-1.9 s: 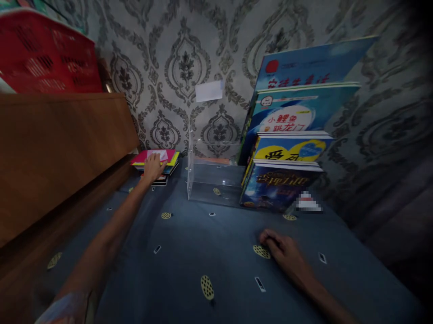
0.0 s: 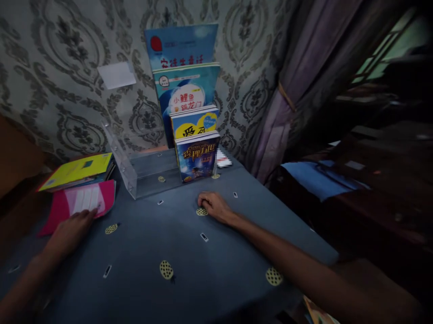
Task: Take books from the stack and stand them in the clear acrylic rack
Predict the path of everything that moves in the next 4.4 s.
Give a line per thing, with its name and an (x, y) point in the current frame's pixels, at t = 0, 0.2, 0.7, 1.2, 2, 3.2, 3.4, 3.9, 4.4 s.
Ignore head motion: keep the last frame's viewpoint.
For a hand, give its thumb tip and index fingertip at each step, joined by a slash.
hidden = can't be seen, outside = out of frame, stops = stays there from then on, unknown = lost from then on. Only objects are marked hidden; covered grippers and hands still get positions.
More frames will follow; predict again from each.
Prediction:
pink picture puzzle book: (80, 203) (82, 215) (98, 231) (97, 240) (170, 253) (177, 199) (183, 209) (202, 238) (203, 236)
left hand: (87, 215)/(99, 210) (88, 234)/(105, 222) (110, 235)/(114, 225) (101, 236)/(96, 222) (182, 238)/(185, 223) (169, 208)/(174, 207) (171, 212)/(174, 212) (172, 211)/(175, 210) (181, 210)/(184, 204)
right hand: (204, 203)/(199, 208) (205, 204)/(200, 209) (203, 202)/(199, 207) (190, 208)/(188, 214) (171, 218)/(162, 219) (198, 207)/(185, 197) (198, 207)/(185, 201) (195, 207)/(184, 200) (192, 213)/(179, 206)

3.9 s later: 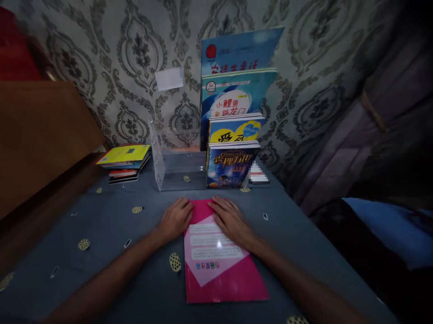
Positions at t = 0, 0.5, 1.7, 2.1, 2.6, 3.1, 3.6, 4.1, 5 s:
pink picture puzzle book: (216, 246) (216, 246) (217, 243) (215, 241) (213, 243) (213, 240) (214, 239) (212, 230) (211, 231)
left hand: (191, 211)/(194, 210) (200, 212)/(204, 208) (221, 214)/(223, 203) (225, 213)/(229, 204) (224, 219)/(232, 216) (236, 258)/(252, 260) (244, 301)/(264, 298) (242, 280)/(250, 269) (184, 237)/(188, 229)
right hand: (215, 213)/(205, 203) (210, 218)/(199, 208) (230, 198)/(220, 191) (230, 198)/(222, 189) (229, 198)/(219, 192) (226, 204)/(218, 196) (226, 206)/(218, 197) (224, 209)/(216, 200) (222, 210)/(213, 203)

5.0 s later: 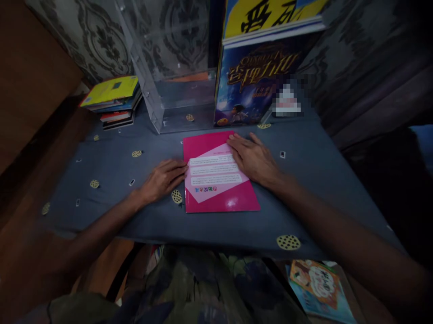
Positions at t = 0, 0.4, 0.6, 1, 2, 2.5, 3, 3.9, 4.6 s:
pink picture puzzle book: (216, 171) (217, 171) (218, 170) (217, 170) (192, 170) (194, 173) (193, 172) (193, 172) (184, 180)
left hand: (186, 177)/(191, 170) (185, 213)/(196, 208) (197, 215)/(207, 213) (241, 218)/(243, 216) (208, 197)/(207, 199) (194, 142)/(198, 137) (225, 149)/(232, 143) (212, 147)/(216, 138) (200, 152)/(200, 145)
right hand: (231, 150)/(221, 143) (232, 150)/(222, 141) (232, 150)/(222, 143) (234, 149)/(223, 143) (225, 154)/(218, 147) (236, 146)/(223, 141) (240, 143)/(227, 133) (222, 161)/(211, 159) (214, 242)/(203, 227)

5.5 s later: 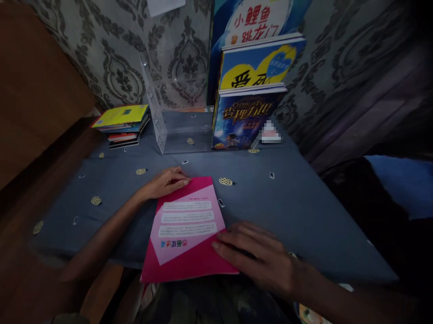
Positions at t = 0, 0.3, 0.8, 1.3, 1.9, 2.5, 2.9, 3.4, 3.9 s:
pink picture puzzle book: (187, 224) (193, 190) (199, 153) (191, 186) (194, 192) stops
left hand: (189, 182)/(193, 185) (165, 165)/(184, 182) (178, 174)/(181, 168) (178, 183)/(174, 175) (192, 172)/(188, 168) (217, 177)/(226, 172) (216, 181)/(229, 178) (195, 213)/(211, 215) (183, 232)/(194, 231)
right hand: (231, 253)/(212, 247) (239, 190)/(223, 182) (239, 119)/(241, 139) (218, 163)/(221, 166) (222, 169)/(227, 173) (226, 164)/(231, 167) (226, 167)/(228, 165) stops

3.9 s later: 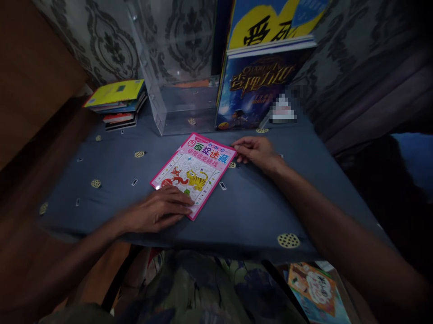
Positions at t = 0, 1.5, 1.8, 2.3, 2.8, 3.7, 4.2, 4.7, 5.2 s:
pink picture puzzle book: (195, 174) (188, 175) (187, 173) (188, 172) (186, 174) (189, 166) stops
left hand: (183, 213)/(194, 213) (213, 170)/(204, 159) (220, 182)/(214, 172) (218, 174)/(212, 176) (215, 175)/(210, 171) (186, 154)/(184, 146) (197, 199)/(203, 188) (198, 196)/(202, 189) (199, 165)/(207, 160)
right hand: (228, 148)/(231, 148) (228, 148)/(223, 148) (231, 152)/(226, 151) (244, 144)/(236, 144) (228, 163)/(221, 165) (208, 146)/(201, 139) (207, 148)/(202, 140) (204, 184)/(197, 164) (206, 192)/(199, 171)

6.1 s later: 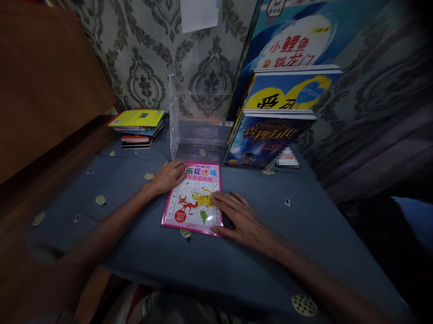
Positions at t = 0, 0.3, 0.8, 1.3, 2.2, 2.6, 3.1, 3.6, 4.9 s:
pink picture puzzle book: (195, 196) (195, 196) (194, 196) (193, 196) (193, 197) (194, 196) (196, 198) (196, 198) (188, 188)
left hand: (185, 174)/(188, 165) (185, 173)/(188, 165) (185, 174)/(187, 166) (184, 176)/(186, 172) (201, 237)/(207, 234) (196, 209)/(201, 205) (190, 182)/(188, 169) (190, 182)/(187, 169) (164, 153)/(170, 152)
right hand: (211, 226)/(205, 199) (206, 187)/(205, 169) (211, 225)/(208, 196) (215, 230)/(207, 208) (214, 229)/(208, 209) (214, 225)/(207, 206) (196, 183)/(201, 167) (197, 185)/(207, 169) (212, 172)/(205, 164)

